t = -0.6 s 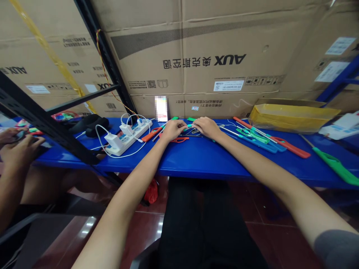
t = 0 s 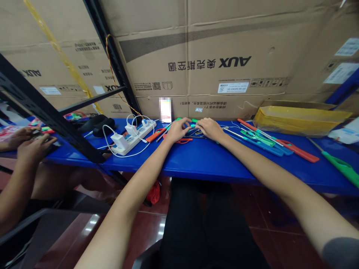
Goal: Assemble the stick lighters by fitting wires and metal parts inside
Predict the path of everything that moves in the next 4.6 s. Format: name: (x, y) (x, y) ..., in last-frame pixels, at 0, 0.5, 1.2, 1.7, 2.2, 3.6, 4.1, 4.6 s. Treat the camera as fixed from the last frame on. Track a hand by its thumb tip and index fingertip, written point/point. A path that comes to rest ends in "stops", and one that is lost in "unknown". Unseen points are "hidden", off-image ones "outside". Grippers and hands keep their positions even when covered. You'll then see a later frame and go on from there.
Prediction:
left hand: (189, 128)/(191, 125) (189, 127)/(192, 127) (190, 127)/(193, 126) (190, 127)/(190, 126) (191, 127)/(191, 127) (183, 120)/(181, 124) (185, 118)/(180, 127) (182, 120)/(180, 123)

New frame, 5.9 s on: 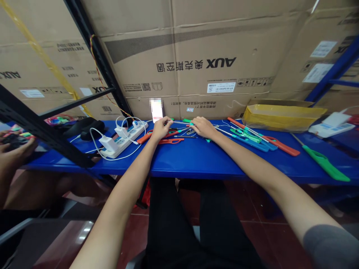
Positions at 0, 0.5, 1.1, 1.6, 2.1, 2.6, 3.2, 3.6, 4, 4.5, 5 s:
left hand: (173, 121)/(172, 124) (176, 124)/(175, 125) (183, 129)/(183, 127) (185, 129)/(186, 125) (182, 127)/(181, 126) (180, 125)/(178, 126) (179, 126)/(177, 126) (179, 128)/(181, 126) (181, 128)/(181, 127) (178, 127)/(179, 127) (178, 127)/(178, 127)

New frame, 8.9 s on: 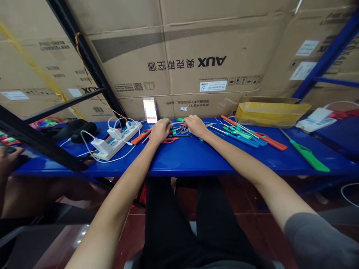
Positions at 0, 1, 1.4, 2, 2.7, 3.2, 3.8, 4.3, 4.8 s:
left hand: (171, 124)/(171, 126) (169, 124)/(171, 122) (167, 125)/(169, 123) (170, 125)/(170, 124) (167, 122)/(167, 126) (167, 125)/(167, 124) (168, 122)/(164, 128) (168, 122)/(164, 128) (171, 125)/(172, 126)

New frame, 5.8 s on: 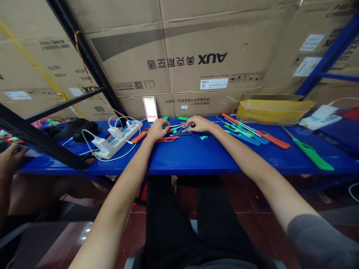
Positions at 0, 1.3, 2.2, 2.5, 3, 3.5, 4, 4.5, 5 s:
left hand: (169, 127)/(169, 128) (175, 125)/(175, 125) (176, 127)/(178, 125) (174, 127)/(177, 125) (175, 127)/(178, 125) stops
right hand: (189, 131)/(186, 129) (189, 129)/(185, 127) (180, 123)/(181, 124) (179, 122)/(180, 124) (181, 121)/(182, 125) stops

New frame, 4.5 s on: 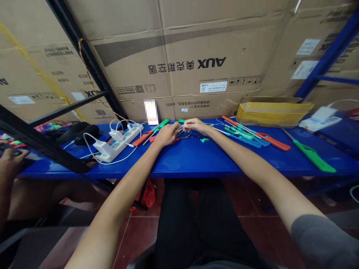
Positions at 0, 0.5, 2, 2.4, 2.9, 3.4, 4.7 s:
left hand: (177, 130)/(180, 130) (178, 130)/(180, 129) (180, 131)/(179, 131) (179, 131)/(179, 129) (177, 130)/(179, 128) (177, 129)/(178, 127) (170, 130)/(171, 132)
right hand: (183, 127)/(184, 130) (182, 126)/(184, 128) (184, 126)/(184, 126) (184, 127)/(184, 128) (182, 128)/(183, 128) (183, 127)/(183, 127) (190, 127)/(192, 128)

